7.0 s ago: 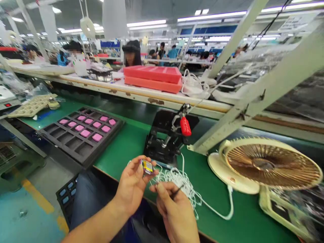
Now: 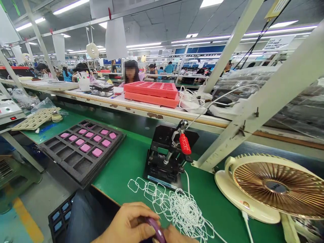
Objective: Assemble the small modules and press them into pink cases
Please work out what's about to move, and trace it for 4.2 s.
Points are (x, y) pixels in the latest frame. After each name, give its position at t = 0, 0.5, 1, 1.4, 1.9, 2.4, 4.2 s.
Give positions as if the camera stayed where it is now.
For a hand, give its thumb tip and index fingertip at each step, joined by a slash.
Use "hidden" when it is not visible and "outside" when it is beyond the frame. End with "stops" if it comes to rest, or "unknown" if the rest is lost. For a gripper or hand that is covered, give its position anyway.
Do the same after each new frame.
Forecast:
red-handled press lever: (185, 144) (185, 144) (185, 144) (182, 146) (184, 106) stops
black tweezers: hidden hidden hidden hidden (163, 184) (177, 191) hidden
pink case: (156, 230) (161, 228) (157, 227) (162, 187) (141, 178) (162, 173) hidden
pink case: hidden hidden hidden hidden (164, 167) (174, 179) (98, 127)
left hand: (156, 231)/(159, 218) (157, 231)/(160, 214) (148, 218)/(164, 219) (162, 189)/(165, 190) (145, 179)/(147, 178) (158, 174)/(165, 172) unknown

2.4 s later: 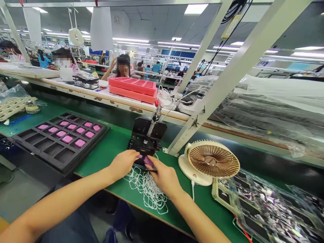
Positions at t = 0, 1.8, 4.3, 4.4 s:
pink case: (148, 161) (82, 119) stops
right hand: (151, 166)/(146, 156) (81, 122)/(83, 119) unknown

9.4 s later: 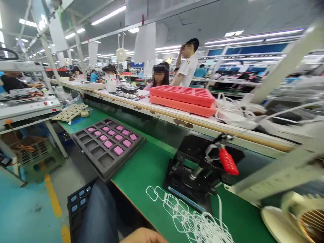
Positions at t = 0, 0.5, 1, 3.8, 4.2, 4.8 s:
small module with yellow label: hidden hidden (176, 233) hidden outside outside

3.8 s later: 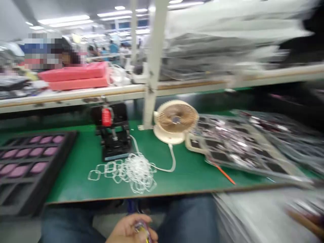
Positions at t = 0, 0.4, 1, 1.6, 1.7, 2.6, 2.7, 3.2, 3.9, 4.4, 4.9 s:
red-handled press lever: (106, 117) (106, 117) (106, 117) (106, 117) (106, 117) (106, 117) (106, 117) (106, 117) (106, 117) (109, 117) (103, 86)
black tweezers: hidden hidden (137, 226) (142, 241) (141, 242) outside outside (129, 220) (133, 199) (115, 136) (124, 150)
small module with yellow label: hidden (124, 214) (108, 204) hidden hidden hidden hidden hidden hidden hidden hidden
pink case: hidden hidden (114, 202) (115, 205) (115, 205) (113, 209) (112, 208) (112, 202) (117, 199) (108, 155) (96, 158)

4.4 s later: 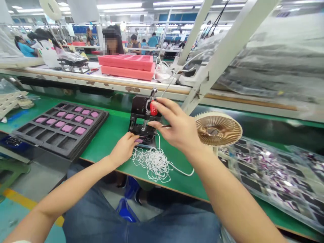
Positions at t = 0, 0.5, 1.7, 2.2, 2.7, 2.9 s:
red-handled press lever: (153, 108) (155, 78) (155, 78) (155, 78) (161, 77) (164, 70)
black tweezers: (163, 126) (160, 141) hidden hidden (153, 78) hidden
pink case: hidden (142, 134) (77, 131) (52, 139) (44, 143) (44, 143)
pink case: (139, 140) (129, 140) hidden hidden hidden hidden
left hand: (137, 142)/(141, 138) (129, 139)/(132, 138) unknown
right hand: (153, 119)/(155, 106) (154, 122)/(150, 122) (83, 134)/(85, 129) (59, 140)/(59, 138) (139, 67)/(143, 77) (156, 65)/(161, 73)

